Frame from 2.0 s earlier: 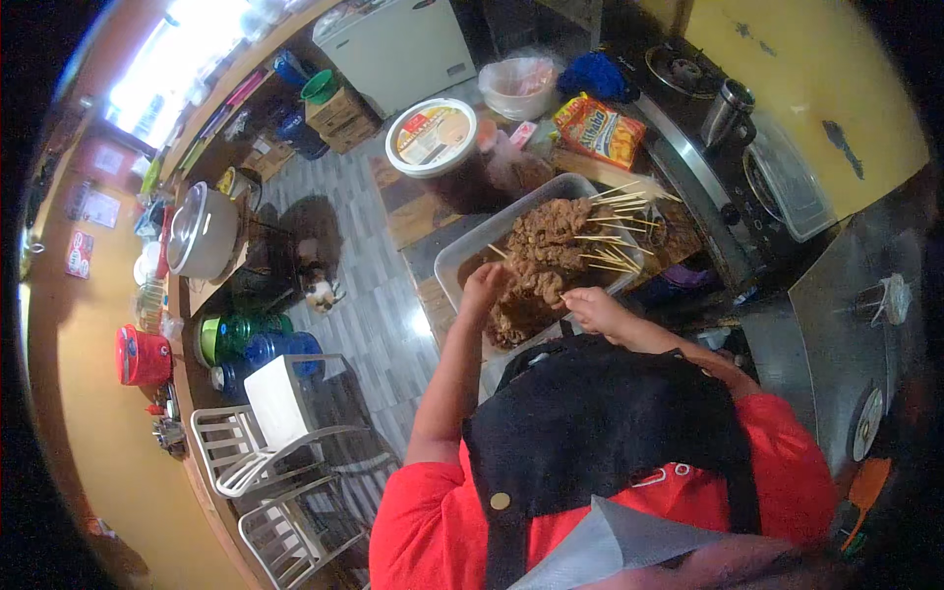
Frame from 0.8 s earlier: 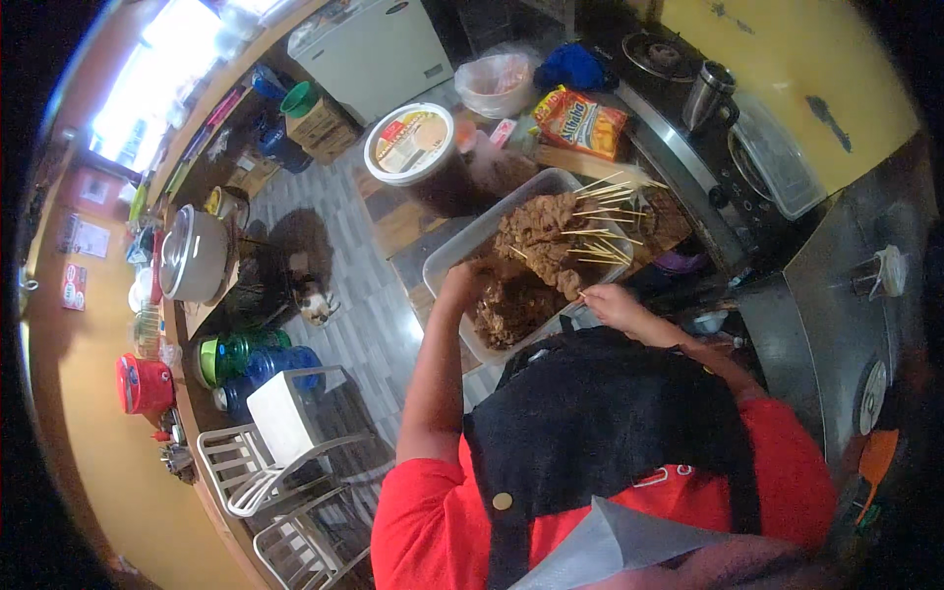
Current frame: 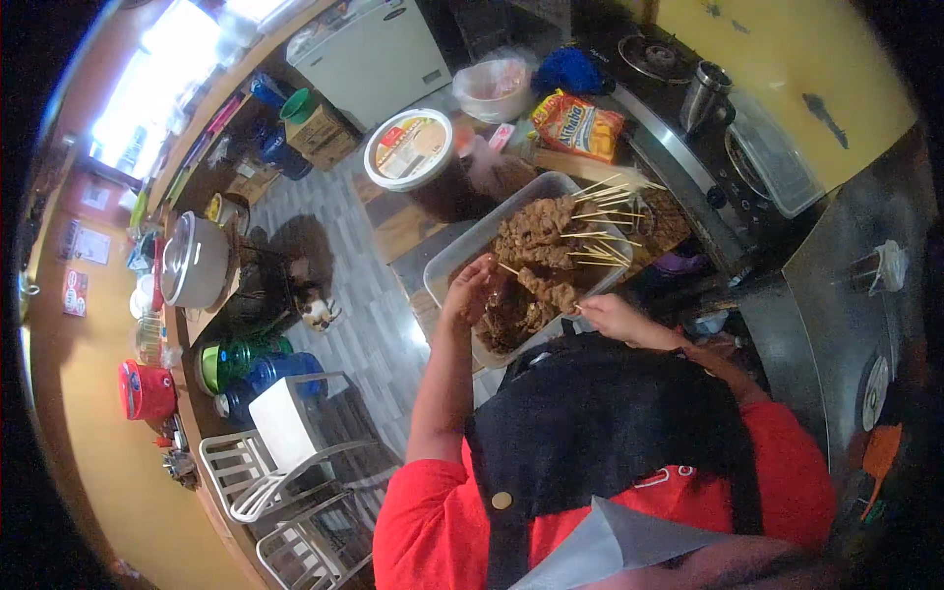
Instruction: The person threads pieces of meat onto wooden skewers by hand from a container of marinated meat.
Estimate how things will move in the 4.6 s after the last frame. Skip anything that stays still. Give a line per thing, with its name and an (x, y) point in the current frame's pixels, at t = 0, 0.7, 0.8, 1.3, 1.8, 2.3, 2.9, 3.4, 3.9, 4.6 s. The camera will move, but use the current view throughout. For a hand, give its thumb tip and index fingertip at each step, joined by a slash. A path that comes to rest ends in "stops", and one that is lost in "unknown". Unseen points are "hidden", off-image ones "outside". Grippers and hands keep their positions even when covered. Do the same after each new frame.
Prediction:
wooden skewer loaded with meat: (546, 291) (538, 287) (540, 287) (535, 295) (536, 292) (533, 291) (533, 293) (531, 291) (527, 293) (520, 291)
left hand: (485, 267)/(491, 261) (484, 269)/(493, 269) (480, 270)/(492, 272) (480, 264)/(486, 265) (483, 267)/(486, 262) (475, 264)/(486, 261) (478, 263)/(488, 256) (469, 254)/(474, 249) (470, 258)/(476, 255) (472, 260)/(483, 258)
right hand: (582, 312)/(582, 321) (574, 308)/(574, 317) (577, 308)/(577, 317) (576, 315)/(570, 320) (574, 312)/(573, 323) (574, 307)/(573, 308) (573, 308)/(567, 311) (572, 310)/(566, 315) (565, 313)/(560, 320) (554, 309)/(546, 318)

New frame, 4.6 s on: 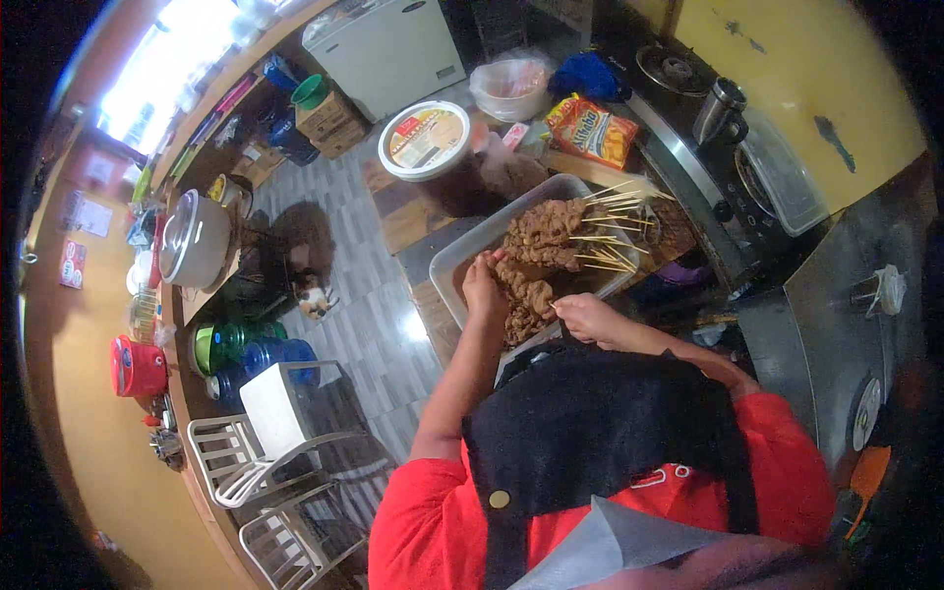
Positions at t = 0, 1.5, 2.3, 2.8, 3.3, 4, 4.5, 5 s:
wooden skewer loaded with meat: (527, 289) (561, 279) (557, 285) (556, 290) (542, 289) (539, 287) stops
left hand: (480, 255)/(491, 254) (506, 269)/(497, 267) (497, 275)/(493, 275) (501, 263)/(501, 270) (498, 259)/(497, 256) (495, 260)/(487, 255) (482, 251)/(484, 248) (490, 253)/(492, 251)
right hand: (559, 309)/(551, 317) (596, 309)/(589, 314) (595, 313)/(587, 320) (593, 318)/(584, 326) (583, 317)/(578, 323) (576, 313)/(567, 323) stops

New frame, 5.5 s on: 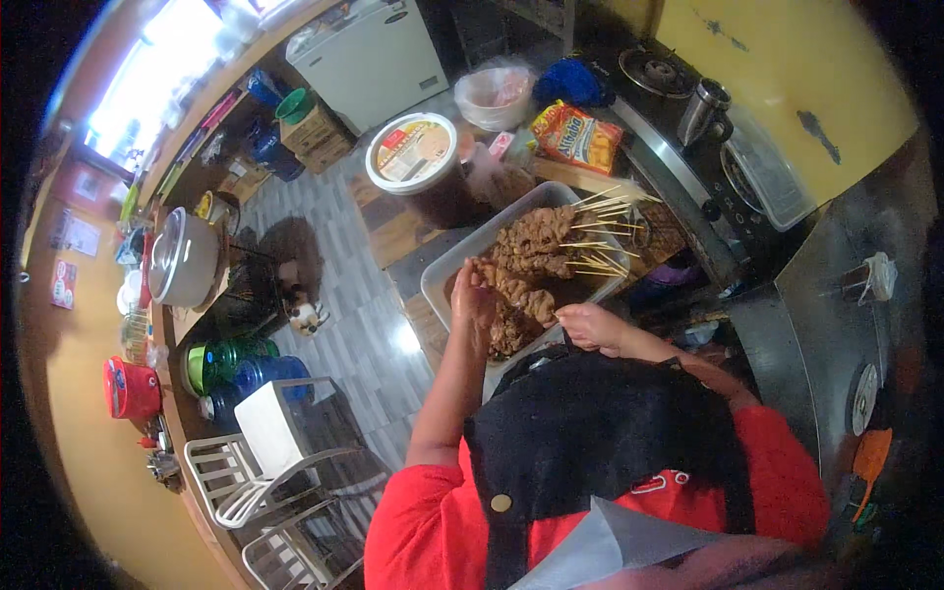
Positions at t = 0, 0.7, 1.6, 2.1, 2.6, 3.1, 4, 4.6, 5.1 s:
wooden skewer loaded with meat: (519, 294) (517, 296) (517, 297) (517, 298) (516, 299) (523, 291) (540, 217) hidden hidden
left hand: (472, 261)/(478, 258) (463, 267)/(471, 262) (467, 268)/(477, 264) (469, 271)/(480, 265) (475, 271)/(485, 269) (475, 274)/(485, 268) (472, 306)/(476, 298) (518, 294)/(486, 267) (545, 327)/(541, 304)
right hand: (561, 319)/(553, 326) (560, 319)/(549, 328) (559, 319)/(549, 331) (557, 322)/(550, 327) (554, 324)/(545, 333) (568, 305)/(567, 305) (580, 192)/(578, 188) (676, 183)/(667, 181) (654, 209)/(652, 200)

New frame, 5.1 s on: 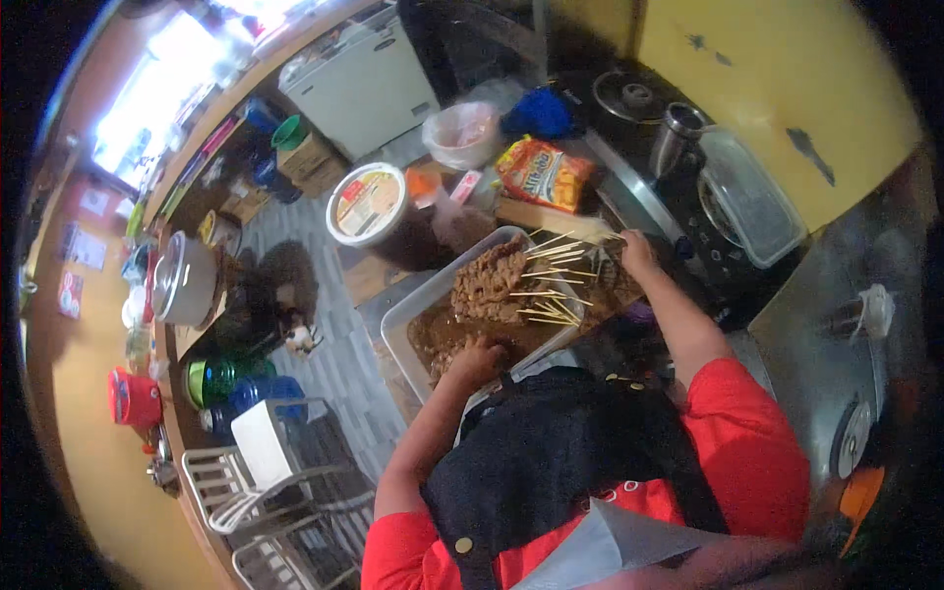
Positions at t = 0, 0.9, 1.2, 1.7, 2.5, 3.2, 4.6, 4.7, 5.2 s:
bare wooden skewer: (597, 240) (625, 250) (655, 272) (658, 310) (654, 349) (598, 333) (622, 378) (615, 367) (562, 359)
left hand: (503, 371)/(501, 347) (457, 330)/(445, 307) (462, 335)/(449, 314) (517, 358)/(522, 333) (529, 357)/(540, 343) (469, 382)/(484, 366) (463, 355)/(466, 338) (475, 358)/(484, 339) (480, 370)/(494, 358)
right hand: (622, 246)/(621, 236) (657, 268)/(658, 266) (696, 308)/(698, 305) (700, 357)/(701, 351) (694, 396)/(696, 390) (655, 358)/(654, 352) (664, 310)/(650, 310) (636, 319)/(624, 315) (566, 374)/(556, 371)

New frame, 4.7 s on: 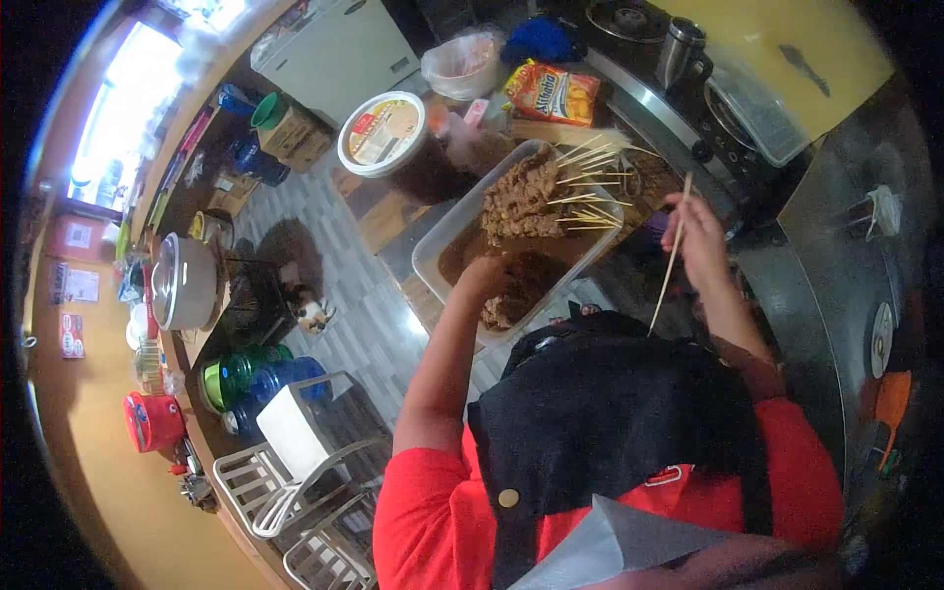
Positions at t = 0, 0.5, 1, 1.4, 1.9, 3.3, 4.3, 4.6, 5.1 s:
bare wooden skewer: (671, 257) (616, 257) (589, 265) (582, 267) (594, 266) (580, 290) (568, 284) (579, 282) (559, 280)
left hand: (513, 281)/(519, 261) (520, 293)/(532, 278) (484, 288)/(485, 276) (517, 265)/(511, 255) (519, 296)/(525, 281) (484, 242)/(476, 236) (506, 275)/(507, 268) (513, 278)/(511, 269) (505, 264)/(507, 259)
right hand: (684, 204)/(671, 203) (623, 272)/(611, 271) (599, 281)/(590, 280) (592, 284)/(585, 282) (607, 285)/(599, 284) (609, 313)/(604, 306) (601, 302)/(597, 297) (612, 300)/(605, 292) (604, 295)/(589, 284)

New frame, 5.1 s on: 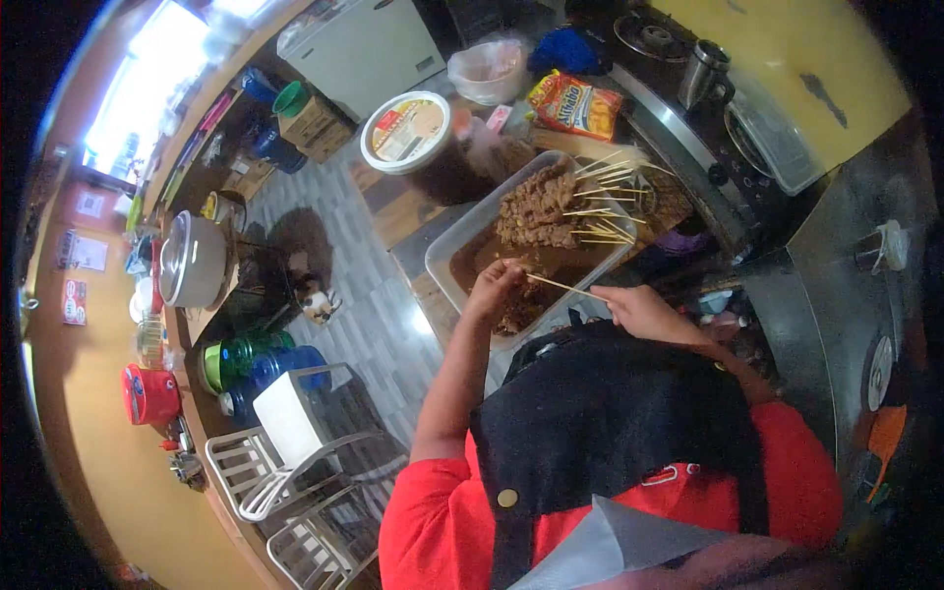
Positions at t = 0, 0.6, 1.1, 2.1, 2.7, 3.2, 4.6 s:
bare wooden skewer: (571, 289) (576, 295) (575, 297) (566, 293) (569, 295) (568, 295) (552, 279)
marinated meat piece: hidden hidden hidden (513, 285) (524, 295) (531, 302) (513, 256)
left hand: (519, 269)/(522, 264) (511, 311)/(515, 301) (521, 312)/(525, 302) (511, 283)/(513, 283) (530, 295)/(526, 297) (533, 300)/(531, 302) (498, 248)/(508, 242)
right hand: (614, 308)/(600, 296) (619, 310)/(605, 298) (620, 310)/(605, 301) (613, 305)/(599, 294) (618, 298)/(602, 292) (613, 296)/(598, 289) (587, 298)/(572, 287)

